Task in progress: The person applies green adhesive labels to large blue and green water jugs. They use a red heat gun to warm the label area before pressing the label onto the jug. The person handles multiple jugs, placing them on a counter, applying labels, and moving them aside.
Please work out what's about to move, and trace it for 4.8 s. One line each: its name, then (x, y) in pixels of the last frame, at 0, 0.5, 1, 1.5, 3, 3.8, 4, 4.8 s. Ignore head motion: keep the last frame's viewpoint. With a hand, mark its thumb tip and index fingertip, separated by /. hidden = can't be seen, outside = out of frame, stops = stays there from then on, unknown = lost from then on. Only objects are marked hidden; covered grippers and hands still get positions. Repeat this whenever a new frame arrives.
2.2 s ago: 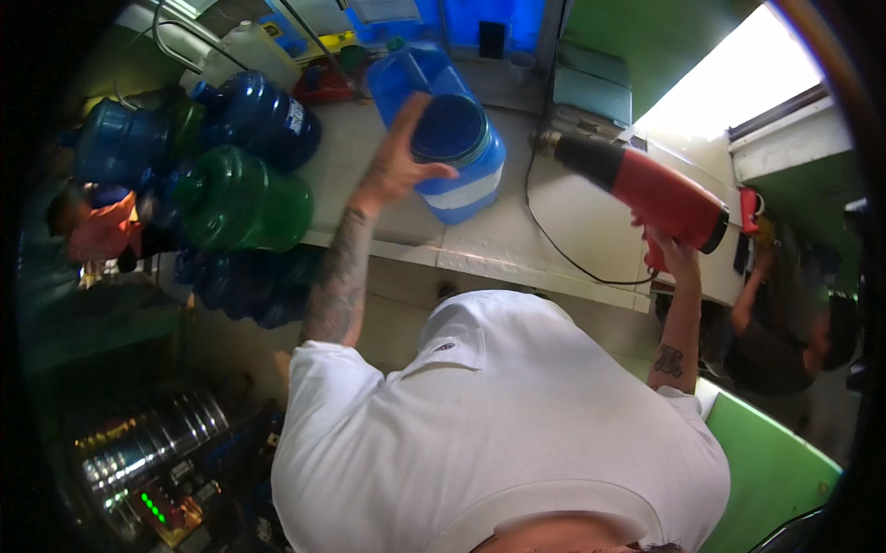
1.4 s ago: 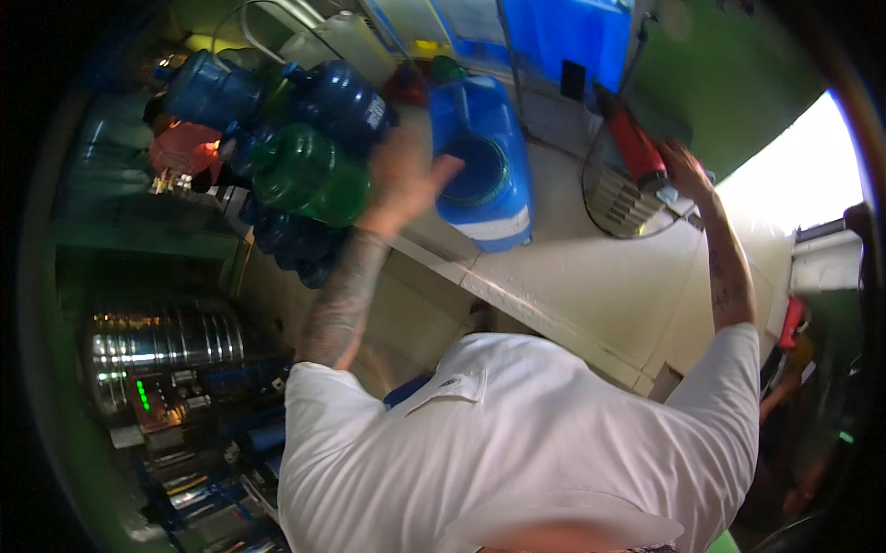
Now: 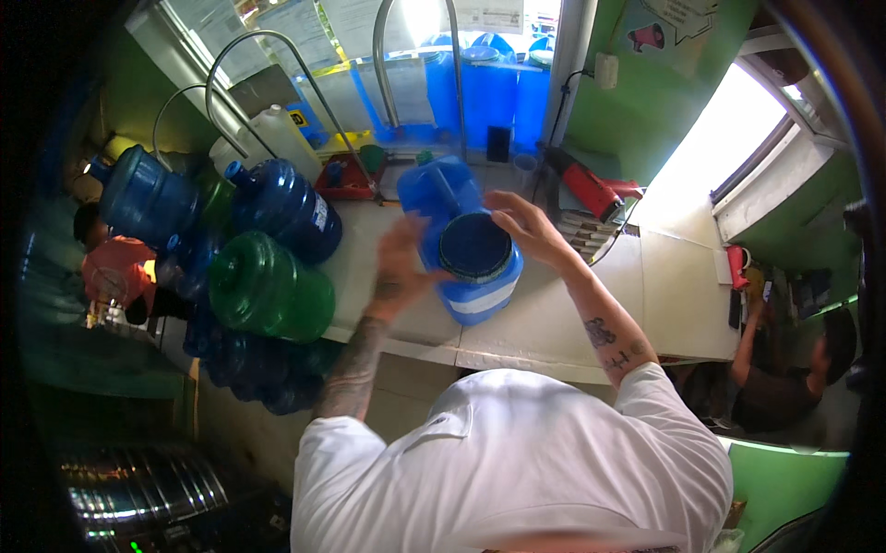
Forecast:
blue rectangular water container: (460, 238) (449, 225) (451, 237) (452, 235) (448, 227) (484, 254) (525, 268) (694, 290)
left hand: (462, 270)/(433, 218) (485, 289)/(491, 238) (451, 270)/(438, 218) (461, 248)/(447, 216) (443, 161)/(431, 150) (433, 208)/(439, 207) (460, 232)/(465, 226) (685, 235)/(671, 219)
right hand: (493, 215)/(485, 196) (476, 224)/(482, 213) (439, 241)/(455, 186) (474, 243)/(476, 210) (452, 273)/(461, 220) (548, 314)/(516, 271) (588, 316)/(564, 279) (751, 284)/(744, 284)

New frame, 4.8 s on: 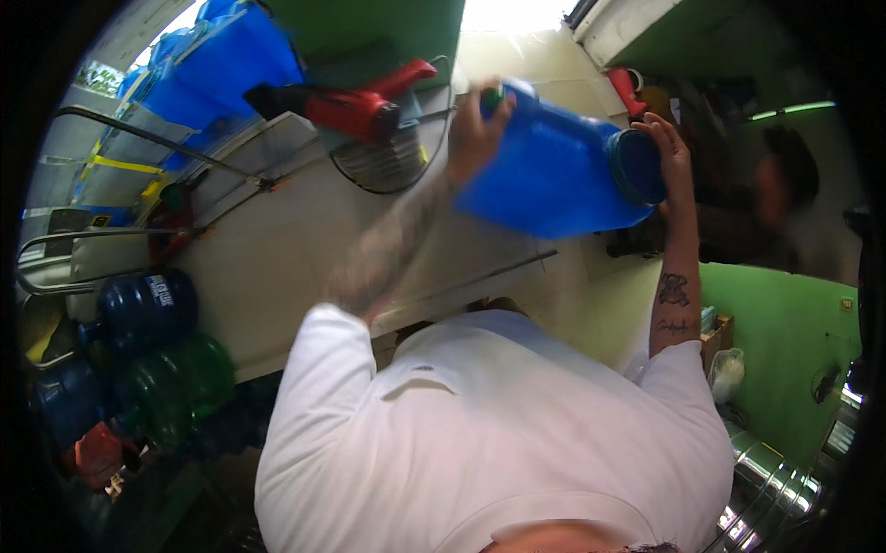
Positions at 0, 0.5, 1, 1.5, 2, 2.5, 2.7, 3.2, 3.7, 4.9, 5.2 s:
blue rectangular water container: (556, 169) (581, 115) (584, 116) (567, 70) outside outside outside outside hidden hidden hidden
green water jug with handwriting: (173, 387) (173, 387) (173, 387) (173, 387) (173, 387) (173, 387) (173, 387) (173, 387) (181, 369) (283, 258) (283, 258)
dark blue water jug with white label: (145, 311) (145, 311) (145, 311) (145, 311) (145, 311) (145, 311) (145, 311) (145, 311) (145, 311) (170, 310) (175, 306)
blue round water jug: (66, 401) (66, 401) (66, 401) (66, 401) (66, 401) (66, 401) (66, 401) (66, 401) (66, 401) (66, 401) (68, 382)
small blue jug cap: hidden hidden hidden hidden hidden hidden hidden hidden (116, 406) (183, 287) (183, 287)
left hand: (514, 100)/(487, 84) (632, 204)/(636, 139) (563, 81)/(518, 59) (560, 20)/(550, 14) outside outside outside (229, 382)/(208, 393) (135, 368)/(133, 363) (76, 370)/(56, 375) unknown
right hand: (651, 129)/(640, 129) (626, 129)/(632, 115) (611, 185)/(630, 151) (575, 152)/(594, 125) outside (492, 84)/(507, 60) (519, 197)/(528, 170) (485, 220)/(491, 194) (208, 358)/(189, 329) (127, 327)/(116, 288) (131, 314)/(130, 281)

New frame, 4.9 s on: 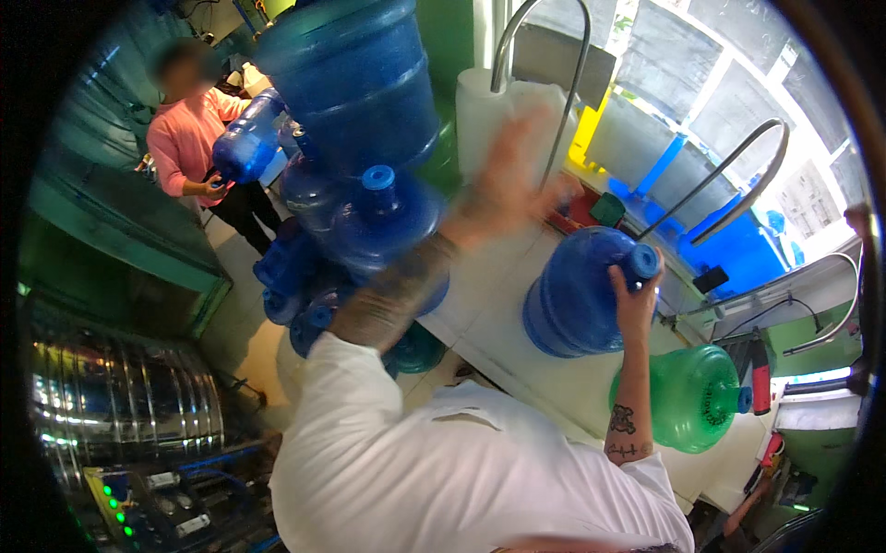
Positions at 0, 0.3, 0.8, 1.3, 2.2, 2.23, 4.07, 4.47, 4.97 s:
dark blue water jug with white label: (584, 293) (589, 297) (623, 322) (625, 324) (593, 280) stops
blue round water jug: (353, 83) (356, 84) (313, 58) (395, 304) (528, 262) stops
pale blue round water jug: (390, 238) (390, 238) (390, 238) (390, 238) (390, 238) (390, 238) (342, 81) (305, 79) (300, 82)
deep blue round water jug: (316, 194) (316, 194) (316, 194) (316, 194) (316, 194) (316, 194) (337, 201) stops
left hand: (560, 172)/(538, 106) outside outside (149, 173)/(223, 107) (375, 159)/(359, 138) (363, 160)/(346, 141) (324, 155)/(318, 142) (307, 164)/(297, 156) (244, 132)/(258, 127)
right hand: (614, 271)/(652, 249) (625, 273)/(655, 265) (661, 300)/(691, 292) (655, 302)/(688, 287) (453, 259)/(470, 218) (438, 252)/(456, 209) outside outside (279, 4)/outside

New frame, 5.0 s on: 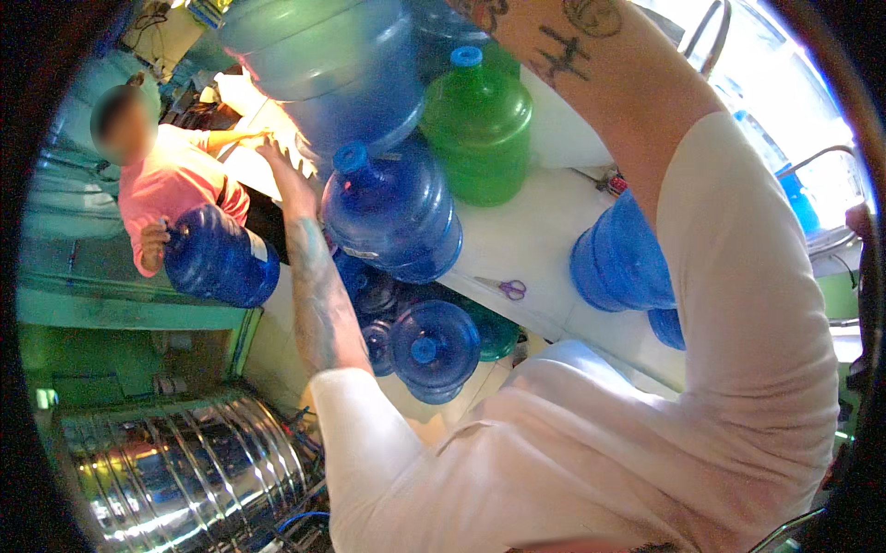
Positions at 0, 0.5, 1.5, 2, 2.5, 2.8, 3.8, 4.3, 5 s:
green water jug with handwriting: hidden hidden (759, 351) (737, 323) (737, 323) (737, 323) (740, 333) (732, 315) (754, 372)
blue round water jug: (620, 260) (620, 260) (620, 236) stops
pale blue round water jug: (330, 69) (329, 59) (353, 59) stops
purple-handled scissors: (505, 288) (505, 288) (505, 288) (505, 288) (564, 309) (696, 415) hidden hidden hidden
small blue jug cap: (812, 356) (812, 356) (812, 356) (812, 356) (812, 356) (812, 356) (812, 337) (717, 395) hidden
left hand: (262, 152)/(272, 140) (261, 118)/(269, 107) (610, 185)/(592, 156) (478, 282)/(471, 275) (557, 314)/(555, 307) (680, 413)/(691, 407) (792, 316)/(791, 300) (770, 317)/(772, 298) (721, 314)/(719, 324)
right hand: outside (300, 11)/outside (781, 381)/(777, 369) (749, 380)/(741, 371) (647, 403)/(641, 400) (689, 389)/(674, 383) (802, 329)/(803, 316) (712, 399)/(720, 397) (807, 425)/(804, 412)

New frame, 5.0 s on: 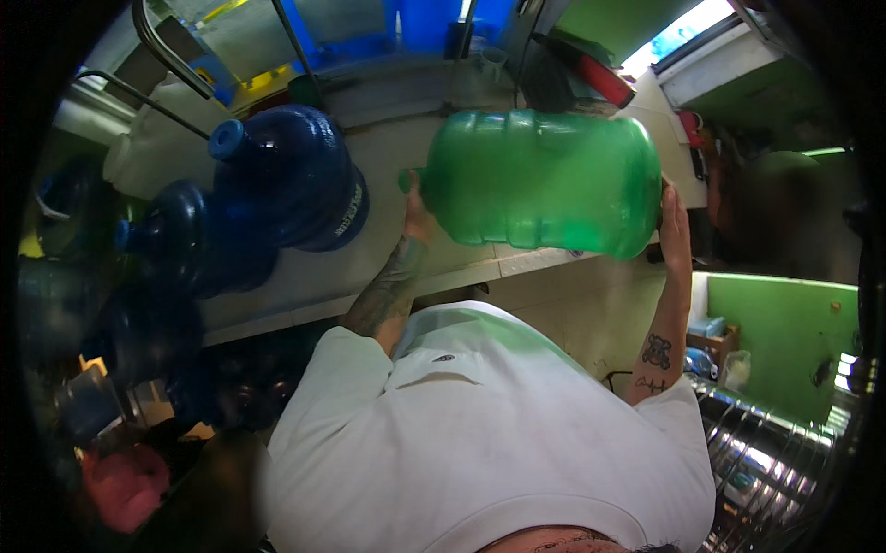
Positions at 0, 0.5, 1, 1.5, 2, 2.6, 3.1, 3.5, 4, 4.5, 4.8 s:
green water jug with handwriting: (540, 182) (499, 165) (515, 181) (467, 157) (461, 144) (467, 142) stops
dark blue water jug with white label: (291, 177) (291, 177) (291, 177) (291, 177) (291, 177) (291, 177) (291, 177) (291, 177) (297, 185) (293, 192) (296, 195)
blue round water jug: (194, 242) (194, 242) (194, 242) (194, 242) (194, 242) (194, 242) (194, 242) (178, 267) (161, 292) stops
purple-handled scissors: hidden hidden (574, 241) (574, 241) (574, 241) (571, 229) (569, 240) (370, 171) (226, 145) (231, 135) (334, 175)
left hand: (415, 169)/(437, 175) (416, 180)/(446, 180) (394, 184)/(413, 182) (489, 143)/(447, 123) (484, 130)/(449, 112) (486, 126)/(448, 103) (202, 202)/(188, 194) (200, 267)/(180, 251) (240, 95)/(264, 97) (243, 112)/(257, 96) (236, 105)/(253, 99)
right hand: (668, 193)/(655, 177) (527, 168)/(563, 114) (623, 134)/(625, 121) (469, 139)/(471, 133) (447, 118)/(450, 114) (564, 239)/(573, 224) (565, 240)/(568, 239) (416, 175)/(413, 151) (251, 122)/(281, 105) (231, 134)/(261, 115) (233, 130)/(263, 119)

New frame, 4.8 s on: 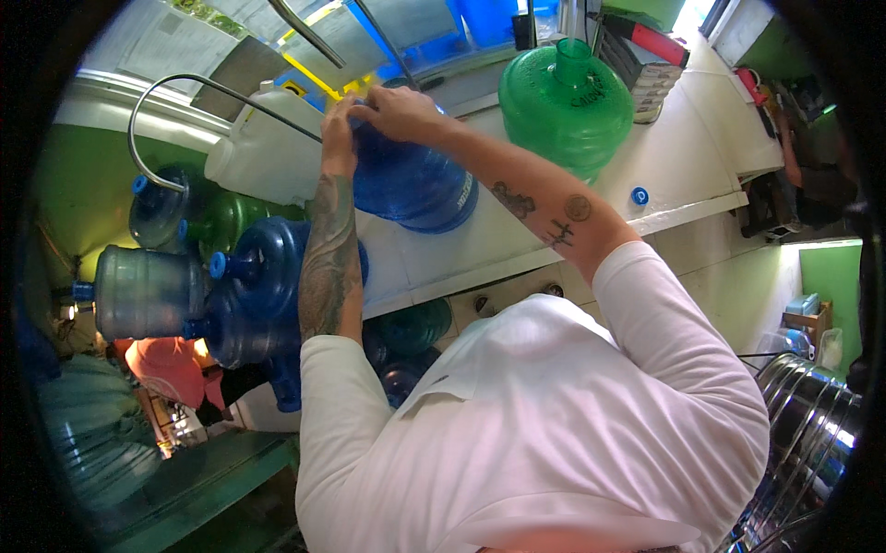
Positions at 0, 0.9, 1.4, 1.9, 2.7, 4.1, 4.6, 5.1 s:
green water jug with handwriting: (566, 111) (566, 111) (566, 111) (566, 111) (508, 139) (509, 139) (477, 145) (441, 159)
dark blue water jug with white label: (411, 173) (407, 172) (408, 174) (407, 168) (379, 185) stops
purple-handled scissors: (451, 140) (595, 220) (592, 227) stops
white plastic jerrycan: (270, 147) (270, 147) (270, 147) (270, 147) (277, 150) (175, 102) hidden hidden
left hand: (345, 95)/(358, 91) (309, 146)/(333, 133) (291, 173)/(321, 154) (296, 170)/(331, 156) (256, 140)/(245, 141) (97, 130)/(89, 134) unknown
right hand: (350, 111)/(373, 104) (595, 232)/(594, 222) (546, 93)/(535, 83) (608, 56)/(593, 57) (518, 95)/(541, 74) (532, 96)/(543, 75) (521, 102)/(527, 87) (584, 175)/(590, 164)

